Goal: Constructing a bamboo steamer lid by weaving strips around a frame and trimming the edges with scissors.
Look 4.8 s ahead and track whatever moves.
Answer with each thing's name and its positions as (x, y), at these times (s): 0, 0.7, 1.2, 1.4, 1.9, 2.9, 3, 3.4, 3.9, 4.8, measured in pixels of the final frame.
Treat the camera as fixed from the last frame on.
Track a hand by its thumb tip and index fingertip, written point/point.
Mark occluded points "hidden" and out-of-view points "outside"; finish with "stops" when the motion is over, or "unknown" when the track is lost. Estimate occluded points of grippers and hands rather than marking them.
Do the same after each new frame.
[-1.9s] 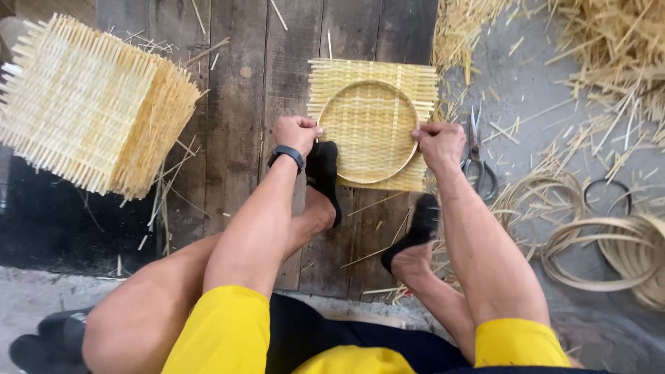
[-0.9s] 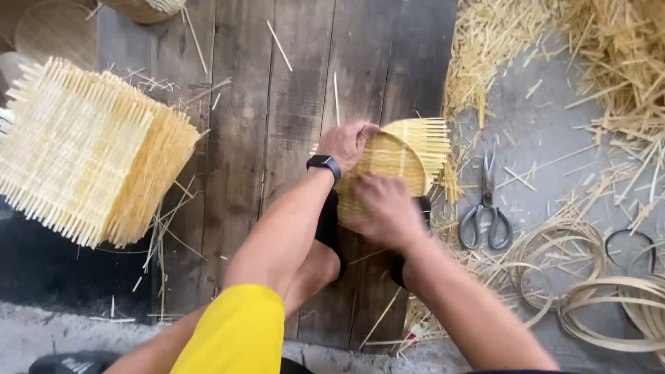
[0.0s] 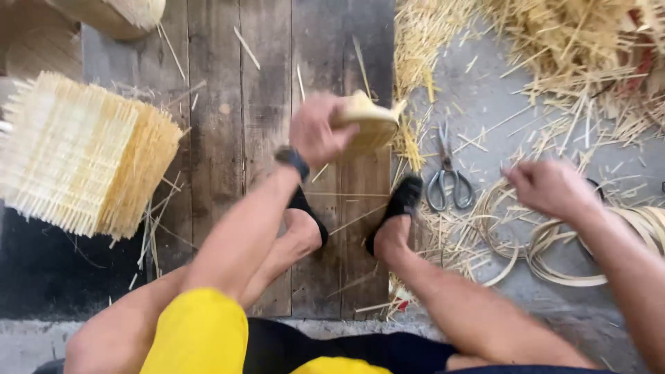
woven bamboo mat: (364, 121) (354, 155) (366, 158) (355, 154) (354, 170) (358, 185) (357, 181) stops
bamboo hoop: (364, 129) (352, 157) (361, 159) (353, 156) (352, 169) (360, 184) stops
round wooden mold: hidden (352, 155) (363, 156) (355, 153) (354, 167) (363, 180) stops
large metal scissors: (448, 169) (448, 178) (468, 150) (407, 190) (416, 183) (413, 179) (414, 177) (414, 186) (412, 191) (420, 181)
left hand: (353, 128)/(349, 109) (375, 170)/(341, 125) (356, 178)/(379, 137) (380, 159)/(354, 125) (376, 177)/(361, 145) (362, 211)/(386, 174) (367, 209)/(377, 158) (367, 206)/(365, 153) (372, 206)/(365, 151) (348, 212)/(384, 169)
right hand: (505, 172)/(520, 187) (441, 197)/(447, 194) (440, 172)/(444, 175) (426, 175)/(415, 176) (413, 197)/(437, 193) (419, 188)/(434, 185) (430, 190)/(437, 189) (421, 199)/(435, 199) (418, 208)/(431, 211) (435, 192)/(443, 187)

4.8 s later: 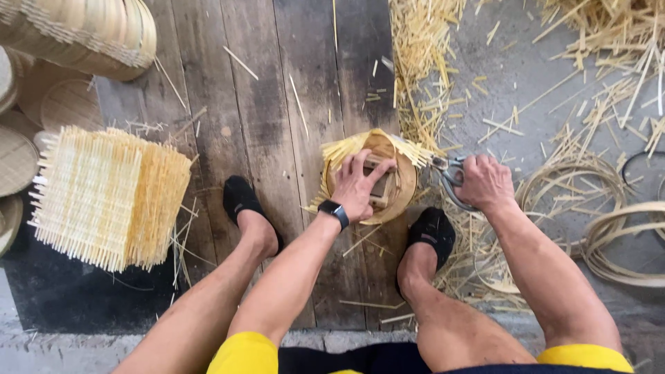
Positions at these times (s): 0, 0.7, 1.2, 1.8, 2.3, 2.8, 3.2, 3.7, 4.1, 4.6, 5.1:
woven bamboo mat: (369, 177) (368, 178) (366, 174) (371, 179) (373, 178) (373, 178) (370, 180) (371, 195) (375, 199) (377, 191) (368, 182)
bamboo hoop: (370, 179) (372, 181) (366, 176) (371, 181) (373, 178) (373, 178) (370, 180) (371, 195) (375, 199) (377, 191) (368, 182)
round wooden mold: (372, 179) (374, 180) (367, 174) (374, 179) (375, 177) (374, 178) (371, 180) (368, 193) (373, 199) (375, 184) (368, 176)
large metal scissors: (442, 166) (423, 158) (438, 162) (433, 161) (426, 159) (432, 159) (489, 140) (484, 148) stops
left hand: (362, 209)/(393, 163) (401, 182)/(372, 151) (382, 201)/(381, 157) (393, 200)/(368, 148) (382, 206)/(394, 155) (368, 213)/(403, 179) (361, 138)/(355, 131) (374, 148)/(370, 148) (336, 189)/(332, 187) (339, 199)/(349, 200) (346, 201)/(342, 199)
right hand: (460, 177)/(471, 169) (428, 175)/(452, 154) (437, 176)/(463, 168) (435, 177)/(462, 158) (432, 175)/(458, 153) (447, 173)/(462, 161) (469, 177)/(515, 154) (407, 176)/(413, 176) (488, 128)/(475, 128) (415, 201)/(409, 204) (405, 199)/(415, 188)

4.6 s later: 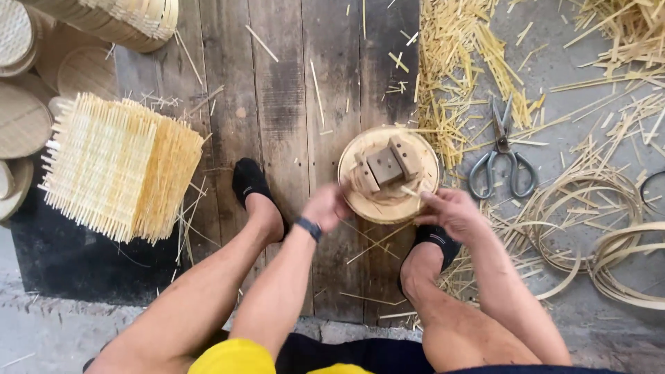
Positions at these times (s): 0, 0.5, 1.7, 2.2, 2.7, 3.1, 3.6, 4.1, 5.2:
woven bamboo mat: (388, 177) (381, 166) outside hidden hidden hidden hidden hidden hidden
bamboo hoop: (388, 177) (381, 166) outside hidden hidden hidden hidden hidden hidden
round wooden mold: (387, 169) (382, 160) (382, 180) (397, 184) (356, 170) hidden hidden hidden hidden
woven bamboo mat: (101, 166) (101, 166) (101, 166) (59, 170) (247, 104) (363, 150) stops
bunch of bamboo hoops: (582, 213) (582, 213) (582, 213) (582, 213) (582, 213) (582, 213) (582, 213) (656, 163) (648, 124)
left hand: (346, 181)/(356, 184) (354, 185)/(349, 182) (237, 82)/(216, 65) (132, 176)/(111, 167) (302, 154)/(312, 154) (330, 156)/(312, 139) (315, 152)/(302, 140) (280, 124)/(250, 114) (404, 104)/(437, 164)
right hand: (425, 190)/(418, 193) (418, 187)/(427, 177) (439, 171)/(421, 153) (466, 160)/(453, 154) (463, 144)/(438, 138) (423, 156)/(425, 146) (553, 160)/(580, 158) (613, 166)/(617, 170) (406, 180)/(402, 164)

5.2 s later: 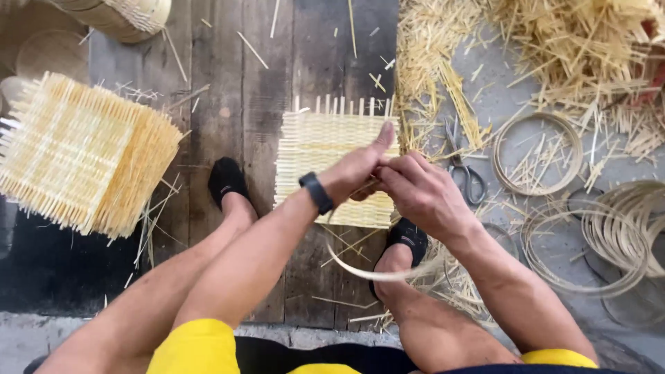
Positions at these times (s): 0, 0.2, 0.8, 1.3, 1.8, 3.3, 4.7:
woven bamboo mat: (335, 164) (335, 164) (335, 164) (335, 164) (335, 164) (335, 164) (345, 154)
bamboo hoop: (390, 234) (413, 236) (374, 136) (379, 174) (380, 164) (341, 170) (348, 166)
left hand: (381, 127)/(403, 177) (374, 122)/(370, 174) (298, 116)/(318, 122) (311, 137)/(336, 156) (301, 137)/(318, 157) (298, 171)/(293, 168) (337, 125)/(342, 126)
right hand: (382, 186)/(379, 173) (395, 177)/(383, 168) (429, 168)/(431, 155) (415, 112)/(413, 141) (434, 99)/(412, 129) (384, 169)/(392, 164) (320, 223)/(318, 187)

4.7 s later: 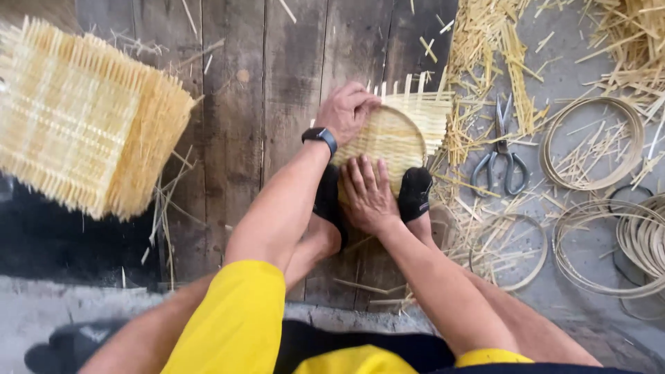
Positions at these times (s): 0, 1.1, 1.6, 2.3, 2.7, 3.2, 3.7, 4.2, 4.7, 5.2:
round wooden mold: hidden (384, 139) (374, 164) (372, 162) (376, 155) (378, 166) (358, 176) (364, 182) (387, 173) (379, 170)
large metal scissors: (501, 149) (501, 149) (490, 168) (485, 161) (491, 184) (449, 180) (445, 168) (464, 173) (458, 169) (450, 168)
woven bamboo mat: (384, 140) (404, 154) (407, 162) (394, 158) (396, 151) (400, 161) (377, 174) (383, 179) (425, 167) (409, 166)
bamboo hoop: (379, 149) (383, 145) (374, 162) (371, 161) (374, 156) (376, 167) (361, 176) (365, 182) (386, 173) (378, 169)
left hand: (371, 102)/(376, 102) (367, 173)/(384, 166) (359, 191)/(410, 155) (381, 195)/(392, 155) (403, 181)/(389, 136) (397, 182)/(376, 132) (345, 140)/(342, 133) (358, 148)/(355, 136) (389, 203)/(394, 145) (386, 200)/(393, 145)
right hand: (342, 207)/(345, 170) (523, 197)/(519, 190) (464, 196)/(485, 181) (438, 174)/(443, 184) (452, 198)/(461, 210) (443, 197)/(458, 191) (438, 194)/(451, 182) (446, 198)/(468, 184) (455, 187)/(466, 177) (447, 188)/(456, 183)

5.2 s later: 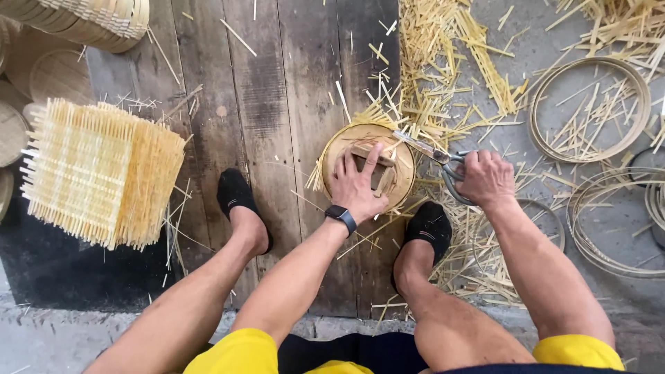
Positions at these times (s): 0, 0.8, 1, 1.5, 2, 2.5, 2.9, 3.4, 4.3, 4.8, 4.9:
round wooden mold: (369, 168) (367, 170) (373, 175) (373, 176) (367, 166) (367, 173) (371, 174) (371, 175) (373, 180) (375, 192) (373, 195)
large metal scissors: (439, 157) (441, 156) (425, 153) (444, 153) (441, 156) (436, 158) (439, 157) (439, 157) (487, 140) (479, 145) (479, 145)
woven bamboo mat: (367, 168) (366, 170) (371, 173) (373, 176) (367, 166) (367, 171) (370, 174) (371, 175) (375, 179) (376, 192) (374, 195)
bamboo hoop: (368, 168) (366, 170) (373, 174) (373, 176) (367, 166) (367, 173) (370, 174) (371, 175) (375, 179) (376, 192) (374, 195)
left hand: (383, 197)/(378, 142) (395, 196)/(371, 141) (396, 199)/(398, 155) (384, 207)/(405, 172) (386, 196)/(397, 163) (381, 192)/(345, 147) (369, 200)/(366, 147) (379, 200)/(376, 146) (364, 138)/(354, 120) (382, 142)/(373, 141) (363, 129)/(355, 126)
right hand: (460, 174)/(472, 167) (462, 168)/(476, 164) (436, 169)/(462, 151) (454, 174)/(484, 159) (461, 166)/(474, 163) (459, 172)/(469, 167) (465, 169)/(473, 161) (459, 171)/(472, 161) (473, 173)/(496, 158) (415, 178)/(417, 178) (414, 187)/(419, 188)

